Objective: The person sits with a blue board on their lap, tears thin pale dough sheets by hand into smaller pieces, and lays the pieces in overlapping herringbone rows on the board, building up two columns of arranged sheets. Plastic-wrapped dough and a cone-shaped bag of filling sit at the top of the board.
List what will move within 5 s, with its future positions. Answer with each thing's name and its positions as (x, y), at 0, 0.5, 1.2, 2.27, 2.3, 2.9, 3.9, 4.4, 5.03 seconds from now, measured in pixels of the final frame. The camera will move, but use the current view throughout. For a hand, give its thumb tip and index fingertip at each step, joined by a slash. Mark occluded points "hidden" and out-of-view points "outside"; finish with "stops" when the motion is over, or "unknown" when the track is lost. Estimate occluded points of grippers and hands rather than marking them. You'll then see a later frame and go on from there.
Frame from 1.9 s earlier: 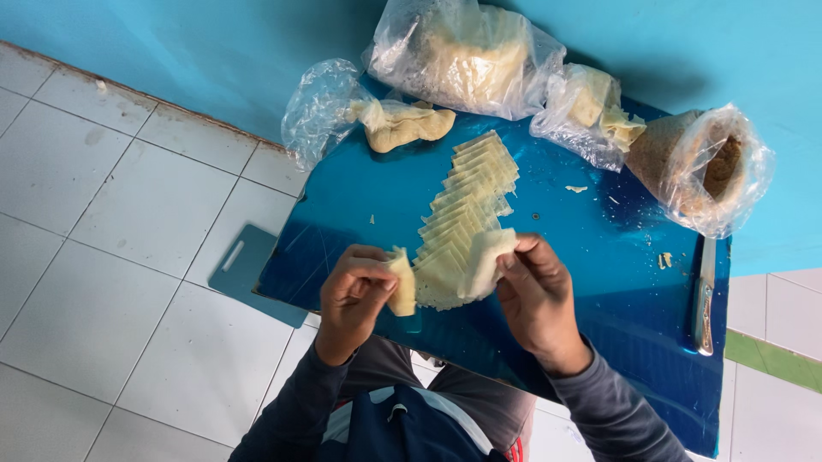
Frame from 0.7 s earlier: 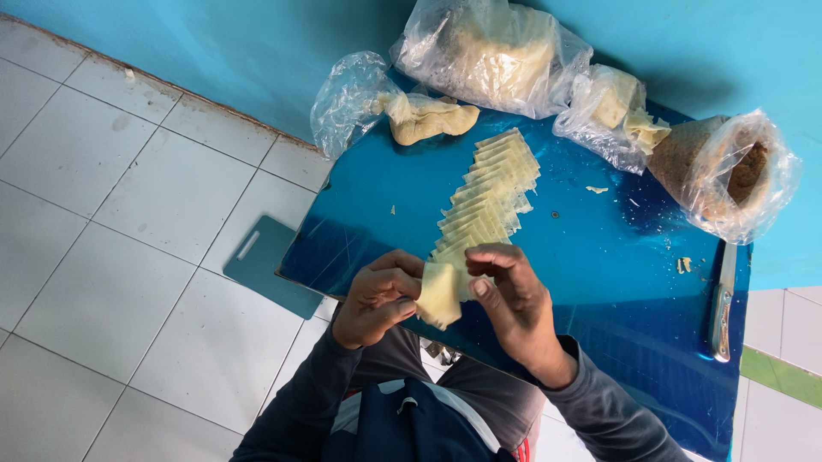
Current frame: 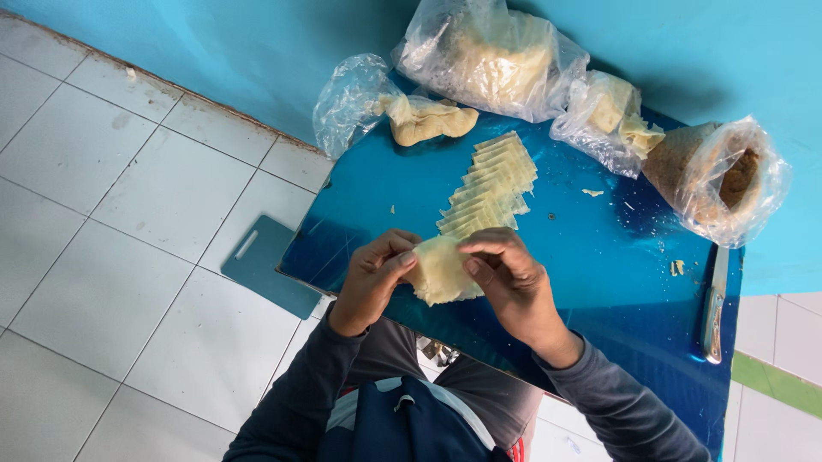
small stack of pale dough sheets: (437, 268) (423, 244) (422, 260) (407, 263) (406, 261) (395, 253) (397, 251) (431, 260) (396, 247)
thin pale dough sheet: hidden hidden hidden (504, 254) (507, 249) (447, 268) (439, 274) (446, 275) (455, 277)
left hand: (409, 255)/(416, 258) (422, 276)/(421, 232) (419, 267)/(422, 245) (395, 255)/(395, 251) (392, 254)/(392, 250) (380, 245)/(382, 242) (383, 245)/(385, 243) (428, 283)/(436, 268) (393, 246)/(381, 220)
right hand: (463, 271)/(462, 251) (426, 282)/(435, 254) (444, 268)/(446, 251) (508, 236)/(499, 229) (514, 234)/(505, 229) (459, 274)/(458, 257) (424, 292)/(431, 271) (442, 278)/(452, 254) (611, 168)/(605, 170)

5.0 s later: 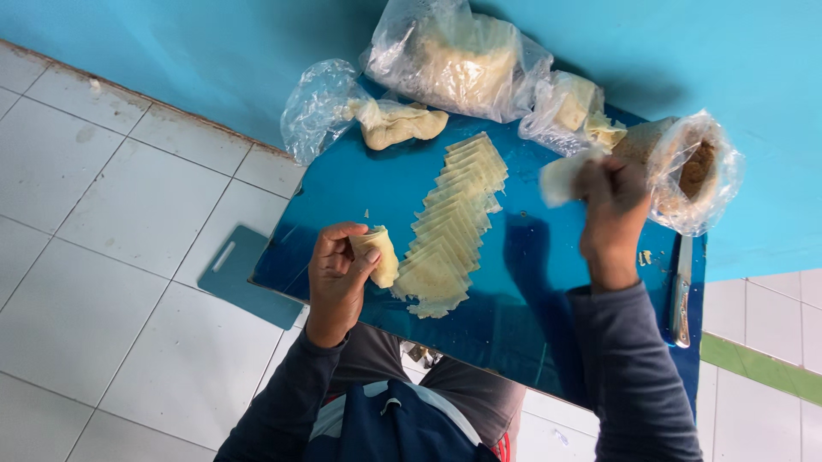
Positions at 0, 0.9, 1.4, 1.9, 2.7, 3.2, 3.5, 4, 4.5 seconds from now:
small stack of pale dough sheets: (378, 255) (388, 250) (399, 246) (403, 236) (394, 250) (383, 251) (383, 246) (396, 238) (397, 226)
thin pale dough sheet: (564, 177) (537, 181) stops
thin pale dough sheet: hidden hidden hidden hidden (451, 218) (597, 183) (661, 106) (591, 129) (591, 129)
left hand: (375, 254)/(361, 229) (383, 253)/(369, 229) (391, 250)/(380, 223) (401, 260)/(393, 225) (385, 256)/(375, 231) (369, 250)/(359, 229) (369, 246)/(359, 225) (381, 240)/(375, 220) (387, 243)/(379, 217)
right hand: (584, 167)/(578, 169) (527, 199)/(522, 184) (554, 187)/(553, 179) (411, 258)/(421, 235) (472, 224)/(464, 213) (609, 184)/(606, 178) (674, 108)/(678, 106) (555, 149)/(563, 133) (409, 247)/(412, 228)

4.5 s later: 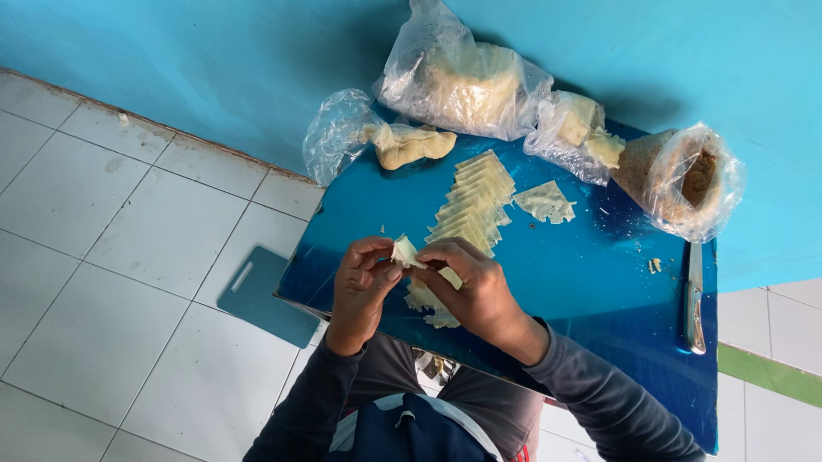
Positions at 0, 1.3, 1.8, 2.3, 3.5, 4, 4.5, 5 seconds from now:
small stack of pale dough sheets: (405, 253) (413, 267) (410, 276) (408, 273) (395, 274) (398, 273) (385, 275) (379, 277)
thin pale dough sheet: hidden hidden hidden (429, 268) (433, 269) (432, 266) (459, 245) (565, 190)
left hand: (395, 270)/(387, 243) (410, 283)/(403, 270) (406, 286)/(398, 274) (397, 273)/(385, 259) (387, 275)/(370, 264) (384, 275)/(367, 258) (363, 268)/(346, 252) (358, 267)/(341, 251)
right hand: (418, 274)/(420, 255) (424, 288)/(421, 267) (431, 281)/(422, 275) (451, 256)/(436, 259) (435, 279)/(429, 270) (444, 265)/(432, 262) (486, 232)/(472, 230) (568, 188)/(570, 183)

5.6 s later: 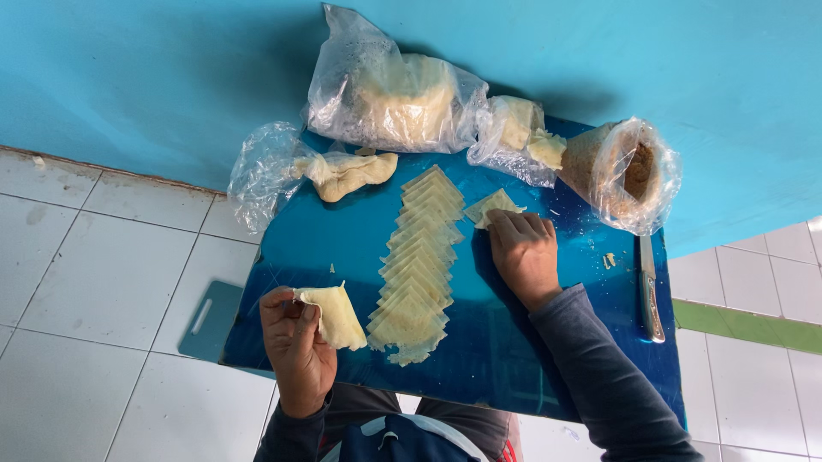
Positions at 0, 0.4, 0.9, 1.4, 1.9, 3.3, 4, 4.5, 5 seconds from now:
small stack of pale dough sheets: (334, 316) (336, 312) (341, 306) (357, 294) (359, 298) (352, 303) (351, 314) (354, 311) (363, 299)
thin pale dough sheet: hidden hidden hidden hidden hidden (421, 278) (485, 223) stops
left hand: (308, 309)/(290, 293) (310, 305)/(294, 290) (322, 303)/(304, 286) (359, 315)/(340, 293) (356, 309)/(351, 301) (324, 303)/(323, 291) (323, 309)/(322, 297) (328, 306)/(326, 295) (336, 301)/(340, 285)
right hand: (492, 224)/(491, 213) (482, 227)/(485, 216) (469, 232)/(478, 220) (362, 345)/(371, 300) (385, 310)/(372, 301) (443, 265)/(436, 256) (500, 220)/(495, 213) (487, 240)/(481, 222) (469, 238)/(473, 221)

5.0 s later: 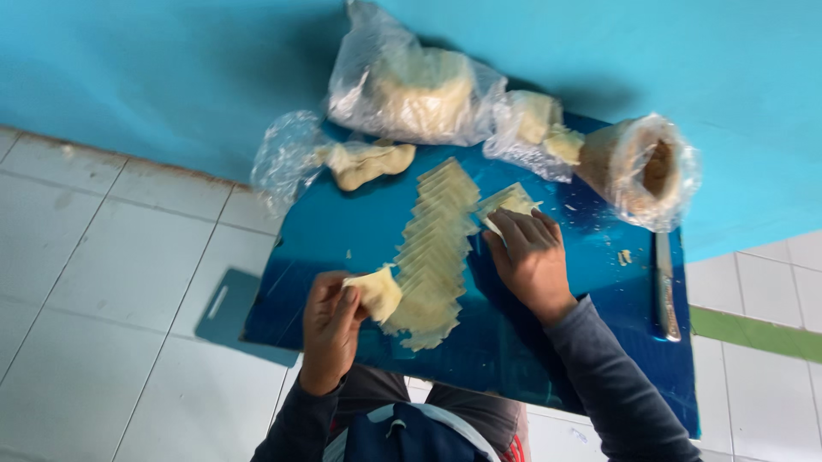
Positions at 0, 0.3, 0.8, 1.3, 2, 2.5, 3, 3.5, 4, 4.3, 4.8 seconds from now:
small stack of pale dough sheets: (376, 293) (377, 285) (381, 280) (379, 283) (365, 289) (357, 294) (357, 296) (359, 297) (373, 283) (375, 275) (379, 277)
thin pale dough sheet: hidden hidden hidden hidden (406, 276) (521, 219) (506, 221) stops
left hand: (349, 294)/(353, 278) (366, 292)/(365, 276) (376, 300)/(375, 283) (379, 300)/(378, 294) (341, 293)/(342, 286) (328, 292)/(332, 288) (330, 296)/(332, 291) (331, 294)/(334, 290) (358, 291)/(362, 283) (370, 296)/(369, 285) (379, 305)/(357, 271)
right hand: (487, 233)/(492, 216) (390, 325)/(393, 288) (387, 311)/(395, 282) (389, 311)/(391, 288) (428, 263)/(417, 262) (548, 212)/(543, 207) (511, 234)/(506, 222) (502, 248)/(494, 229) (425, 297)/(427, 273) (373, 310)/(384, 284) (390, 292)/(389, 284)

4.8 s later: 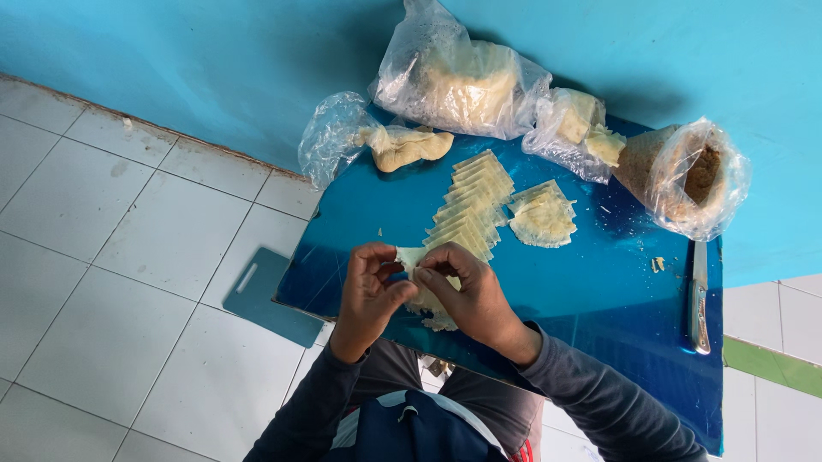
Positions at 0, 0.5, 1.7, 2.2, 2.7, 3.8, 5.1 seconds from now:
small stack of pale dough sheets: (411, 261) (406, 268) (384, 295) (388, 296) (394, 292) (509, 294) (535, 239)
left hand: (408, 288)/(390, 253) (404, 280)/(388, 255) (366, 283)/(367, 275) (371, 288)/(372, 278) (375, 283)/(376, 275) (486, 284)/(498, 240) (473, 236)/(473, 214)
right hand: (421, 276)/(421, 268) (425, 275)/(419, 263) (546, 233)/(547, 225) (525, 257)/(526, 241) (519, 252)/(528, 237) (526, 284)/(517, 272) (532, 270)/(526, 243)

